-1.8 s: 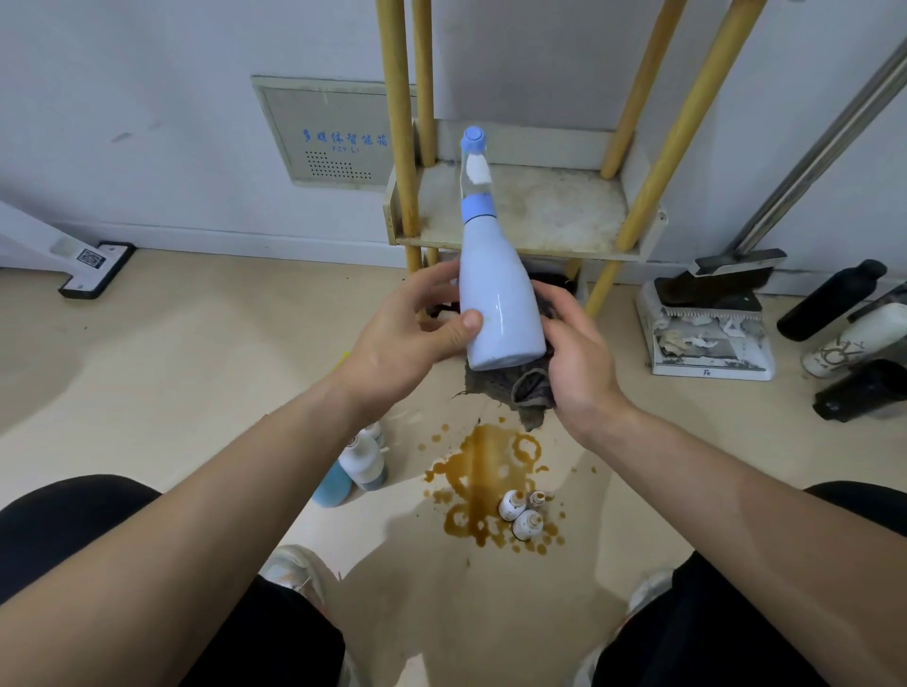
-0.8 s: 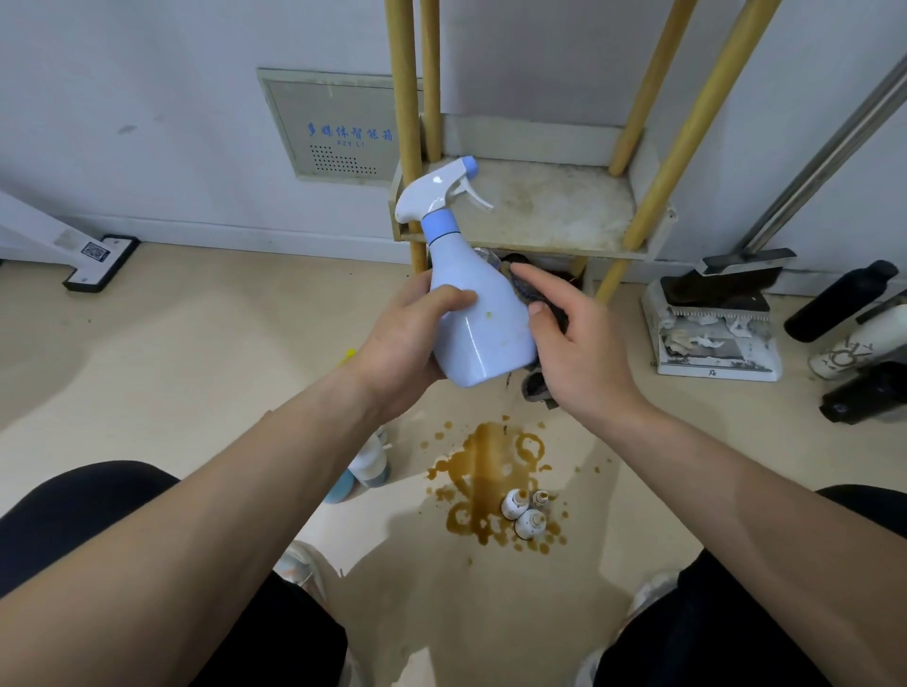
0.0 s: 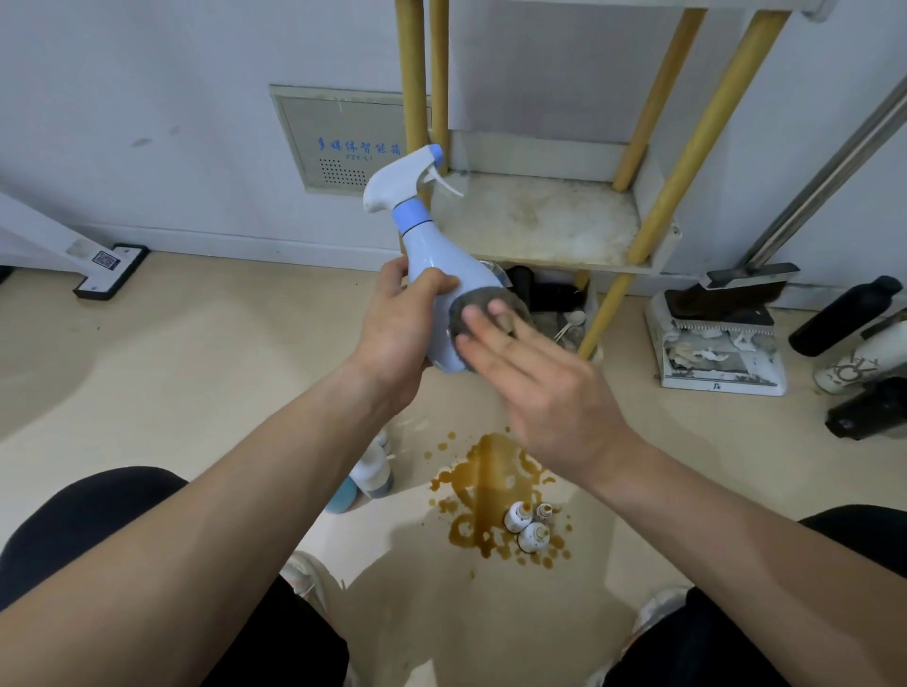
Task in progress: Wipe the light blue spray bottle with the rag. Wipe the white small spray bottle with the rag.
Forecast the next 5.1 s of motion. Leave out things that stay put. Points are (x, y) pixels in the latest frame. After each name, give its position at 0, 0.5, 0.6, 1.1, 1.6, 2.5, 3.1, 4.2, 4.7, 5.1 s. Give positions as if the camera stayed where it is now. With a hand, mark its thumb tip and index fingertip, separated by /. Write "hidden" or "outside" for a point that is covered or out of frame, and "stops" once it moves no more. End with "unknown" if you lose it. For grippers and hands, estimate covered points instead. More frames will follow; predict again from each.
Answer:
light blue spray bottle: (442, 280) (482, 318) (493, 326) (503, 350) (508, 385) (464, 390) (404, 422) (408, 411) (421, 422) (421, 422)
dark gray rag: (485, 312) (510, 305) (524, 308) (544, 339) (555, 392) (537, 396) (479, 423) (486, 433) (511, 429) (543, 441)
left hand: (454, 279)/(443, 265) (453, 282)/(484, 296) (464, 304)/(482, 296) (485, 321)/(497, 297) (458, 314)/(465, 314) (448, 318)/(442, 302) (398, 378)/(396, 362) (390, 392)/(393, 382) (448, 394)/(444, 368) (524, 407)/(518, 410)
right hand: (514, 358)/(472, 328) (525, 336)/(511, 290) (535, 326)/(522, 281) (519, 318)/(524, 286) (498, 333)/(491, 329) (518, 357)/(491, 335) (462, 401)/(435, 396) (488, 415)/(467, 412) (503, 406)/(489, 389) (526, 441)/(526, 408)

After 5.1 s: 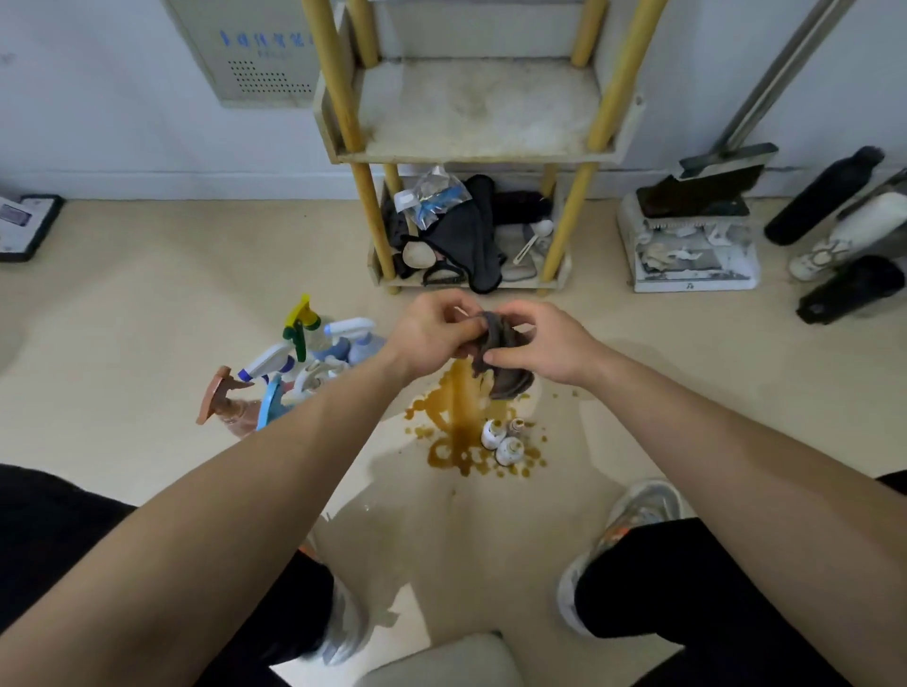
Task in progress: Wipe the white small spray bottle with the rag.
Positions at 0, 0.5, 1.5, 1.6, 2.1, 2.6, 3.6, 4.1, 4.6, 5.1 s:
dark gray rag: (502, 354) (579, 393) (556, 320) (553, 296) (524, 184) (511, 147) (499, 203) (488, 203) stops
small white spray bottle: (493, 433) (493, 433) (490, 349) (489, 320) (473, 220) (472, 220) (462, 226) (455, 203) (452, 207) (453, 196)
left hand: (479, 322)/(474, 326) (472, 401)/(479, 390) (500, 364)/(490, 335) (499, 331)/(488, 304) (492, 230)/(496, 178) (486, 204)/(496, 161) (486, 232)/(470, 184) (453, 193)/(450, 160) (473, 205)/(446, 155) (476, 209)/(471, 146)
right hand: (483, 356)/(482, 322) (576, 384)/(573, 365) (548, 303)/(537, 280) (546, 272)/(536, 249) (533, 149)/(506, 95) (508, 148)/(512, 91) (497, 181)/(473, 166) (495, 176)/(473, 161) (490, 180)/(465, 160) (494, 176)/(474, 160)

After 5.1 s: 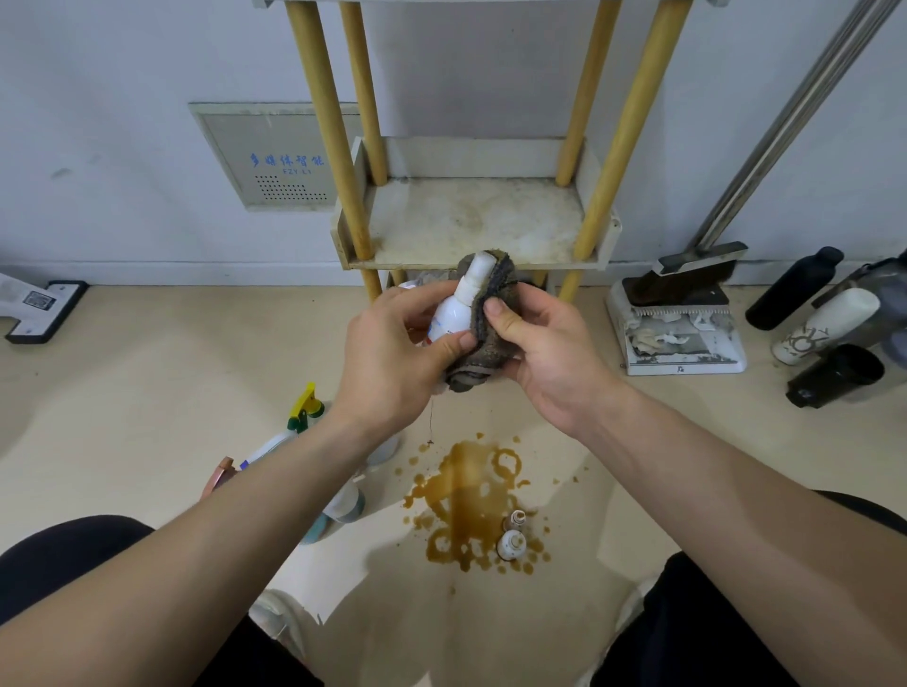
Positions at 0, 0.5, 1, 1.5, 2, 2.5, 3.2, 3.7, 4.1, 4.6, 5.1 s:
dark gray rag: (485, 329) (483, 333) (492, 326) (509, 338) (505, 325) (468, 340) (480, 382) (476, 379) (465, 370) (482, 375) (489, 384)
small white spray bottle: (453, 319) (451, 326) (462, 343) (456, 359) (452, 344) (429, 324) (437, 344) (438, 361) (449, 382) (467, 386) (481, 394)
left hand: (474, 335)/(469, 282) (475, 339)/(470, 300) (484, 359)/(478, 320) (490, 371)/(474, 335) (475, 333)/(462, 309) (425, 302)/(424, 286) (422, 305)/(429, 314) (419, 313)/(409, 330) (439, 332)/(429, 351) (450, 346)/(438, 364) (447, 362)/(442, 358)
right hand: (489, 305)/(471, 291) (482, 308)/(464, 292) (463, 311)/(470, 305) (478, 319)/(472, 302) (477, 303)/(481, 296) (465, 305)/(427, 307) (445, 345)/(435, 350) (441, 361)/(436, 359) (453, 418)/(446, 359) (476, 432)/(469, 387) (477, 428)/(481, 394)

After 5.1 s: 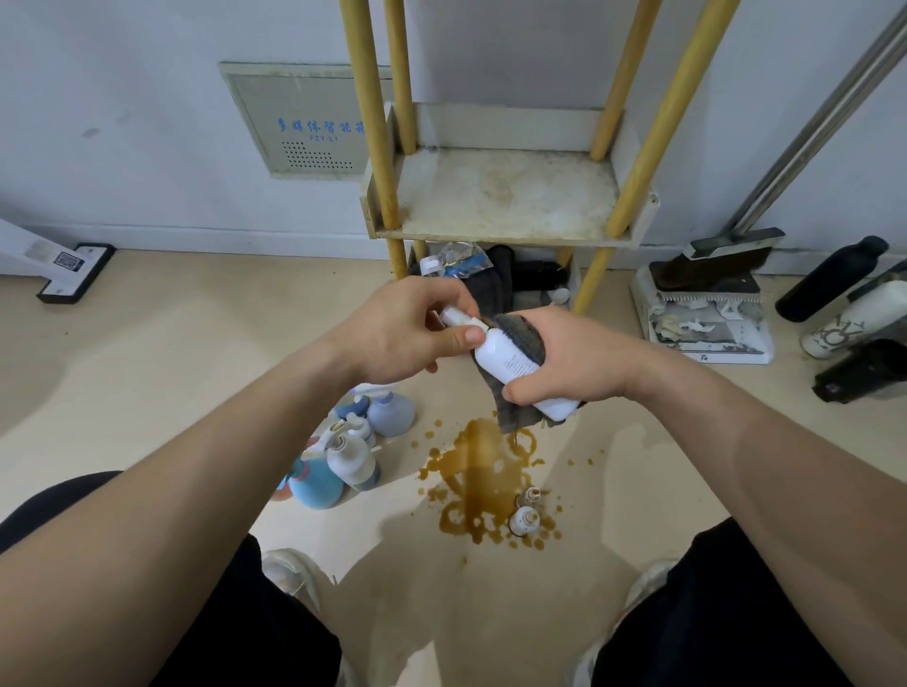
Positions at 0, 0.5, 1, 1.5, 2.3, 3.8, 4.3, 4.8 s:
dark gray rag: (520, 354) (523, 346) (516, 341) (503, 336) (524, 313) (561, 327) (562, 327) (556, 314)
small white spray bottle: (512, 364) (513, 357) (500, 346) (489, 353) (465, 331) (483, 326) (491, 339) (496, 352)
left hand: (479, 330)/(474, 327) (488, 338)/(482, 326) (489, 325)/(474, 326) (493, 304)/(474, 315) (493, 329)/(490, 293) (479, 339)/(457, 324) (489, 338)/(481, 340) (497, 354)/(506, 343)
right hand: (506, 397)/(512, 364) (509, 391)/(517, 360) (499, 384)/(506, 350) (468, 375)/(467, 330) (500, 308)/(490, 274) (525, 297)/(521, 287) (522, 303)/(517, 293) (523, 278)/(515, 280)

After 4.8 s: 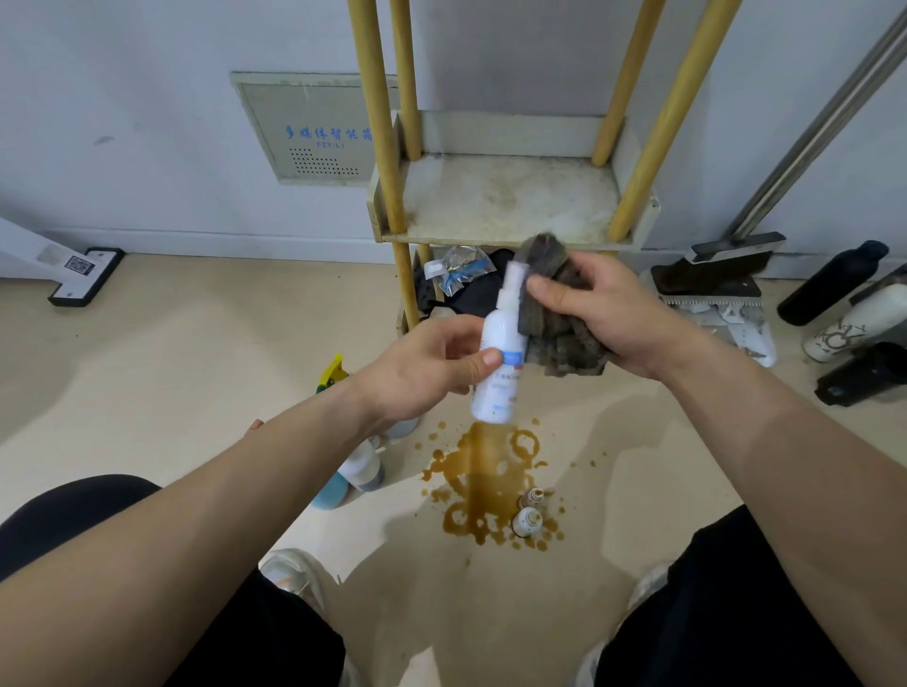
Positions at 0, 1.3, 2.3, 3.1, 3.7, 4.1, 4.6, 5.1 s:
dark gray rag: (558, 314) (535, 295) (526, 295) (519, 297) (532, 289) (507, 300) (513, 325) (504, 322)
small white spray bottle: (500, 351) (495, 286) (483, 272) (476, 284) (491, 291) (468, 305) (489, 341) (495, 347)
left hand: (501, 353)/(509, 343) (475, 286)/(496, 265) (464, 270)/(483, 253) (470, 284)/(486, 284) (482, 296)/(473, 260) (473, 317)/(450, 273) (447, 314)/(454, 307) (461, 296)/(444, 341)
right hand: (526, 280)/(519, 281) (528, 253)/(532, 254) (508, 264)/(519, 264) (498, 280)/(505, 268) (513, 268)/(518, 256) (473, 351)/(473, 276) (501, 372)/(477, 290) (501, 379)/(474, 306)

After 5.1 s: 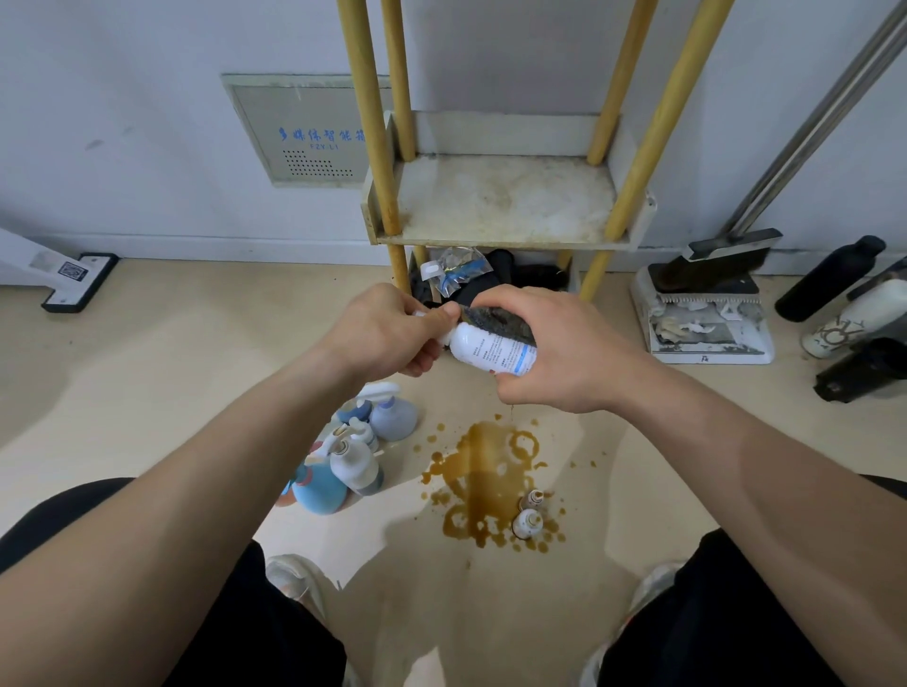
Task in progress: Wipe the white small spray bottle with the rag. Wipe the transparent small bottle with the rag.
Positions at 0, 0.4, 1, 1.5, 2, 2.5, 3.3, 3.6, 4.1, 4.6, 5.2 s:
dark gray rag: (500, 324) (490, 331) (507, 330) (517, 333) (511, 323) (518, 326) (514, 322) (509, 318) (507, 392) (446, 477) (446, 472)
small white spray bottle: (492, 350) (486, 357) (501, 355) (503, 347) (507, 352) (508, 350) (502, 349) (493, 344) (400, 379) (362, 507) (339, 506)
left hand: (456, 299)/(440, 345) (452, 308)/(450, 346) (466, 313)/(449, 347) (469, 346)/(466, 328) (481, 319)/(445, 367) (469, 330)/(469, 325) (472, 312)/(449, 345) (464, 291)/(438, 350) (371, 331)/(350, 377) (347, 493)/(338, 493) (330, 501)/(324, 508)
right hand: (498, 383)/(470, 308) (491, 392)/(463, 314) (508, 393)/(479, 324) (508, 395)/(483, 326) (511, 386)/(486, 319) (512, 389)/(485, 315) (508, 385)/(484, 311) (503, 382)/(479, 304) (486, 416)/(467, 371) (427, 498)/(432, 474) (429, 491)/(428, 461)

